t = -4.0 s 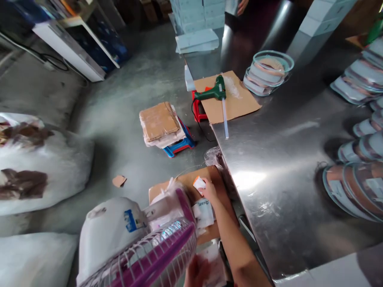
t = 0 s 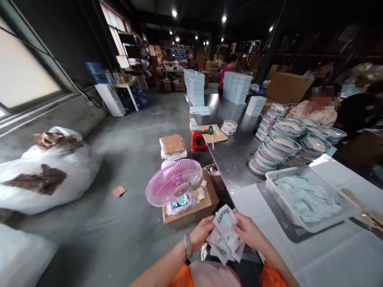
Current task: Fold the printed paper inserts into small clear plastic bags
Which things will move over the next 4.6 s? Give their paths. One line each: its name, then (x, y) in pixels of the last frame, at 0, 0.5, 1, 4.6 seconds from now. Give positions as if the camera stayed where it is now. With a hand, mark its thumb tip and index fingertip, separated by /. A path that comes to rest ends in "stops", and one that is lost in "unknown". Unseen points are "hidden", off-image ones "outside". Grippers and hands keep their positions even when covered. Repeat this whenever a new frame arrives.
translucent bag printed 'beauty': (227, 222) (233, 213) (227, 233) hidden
bunch of white paper inserts and bags: (220, 244) (217, 225) (212, 220) hidden
left hand: (221, 219)/(225, 221) (214, 216)/(214, 216) (212, 219)/(211, 214) unknown
right hand: (234, 226)/(228, 220) (240, 212)/(240, 210) (230, 225)/(219, 224) (200, 186)/(204, 187)

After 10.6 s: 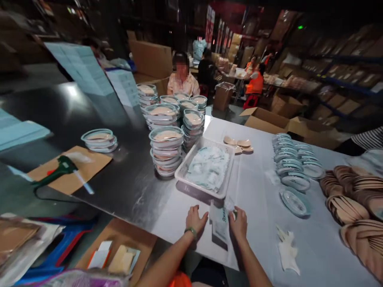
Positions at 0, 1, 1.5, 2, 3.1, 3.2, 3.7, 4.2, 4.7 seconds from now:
translucent bag printed 'beauty': (220, 221) (220, 216) (226, 224) (223, 237) (220, 253) (218, 251) (227, 242) (232, 239) (230, 235)
right hand: (228, 213)/(231, 208) (228, 218)/(226, 216) (231, 224)/(226, 223) (231, 231)/(224, 232) (229, 252)/(221, 247) (228, 249)/(221, 248) (232, 238)/(228, 243) (246, 244)/(241, 233) (237, 240)/(233, 224)

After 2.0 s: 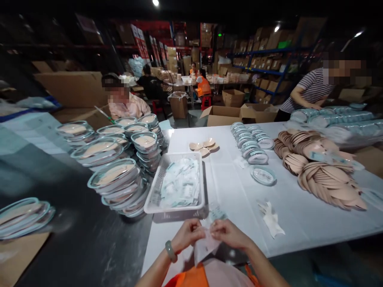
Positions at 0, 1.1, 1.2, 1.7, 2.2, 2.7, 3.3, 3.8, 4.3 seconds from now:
translucent bag printed 'beauty': (205, 244) (206, 263) (204, 261) (212, 246) (215, 241) (213, 236) (214, 243) (205, 246) (209, 240)
right hand: (210, 234)/(208, 238) (214, 255)/(209, 254) (214, 253)/(209, 255) (214, 240)/(215, 245) (225, 238)/(221, 229) (219, 239)/(214, 224) (224, 251)/(214, 247) (212, 244)/(209, 244) (217, 225)/(217, 228)

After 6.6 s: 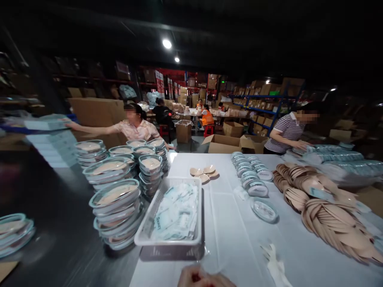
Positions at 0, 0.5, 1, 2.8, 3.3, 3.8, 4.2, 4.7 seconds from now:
translucent bag printed 'beauty': hidden hidden outside outside outside outside outside (211, 286)

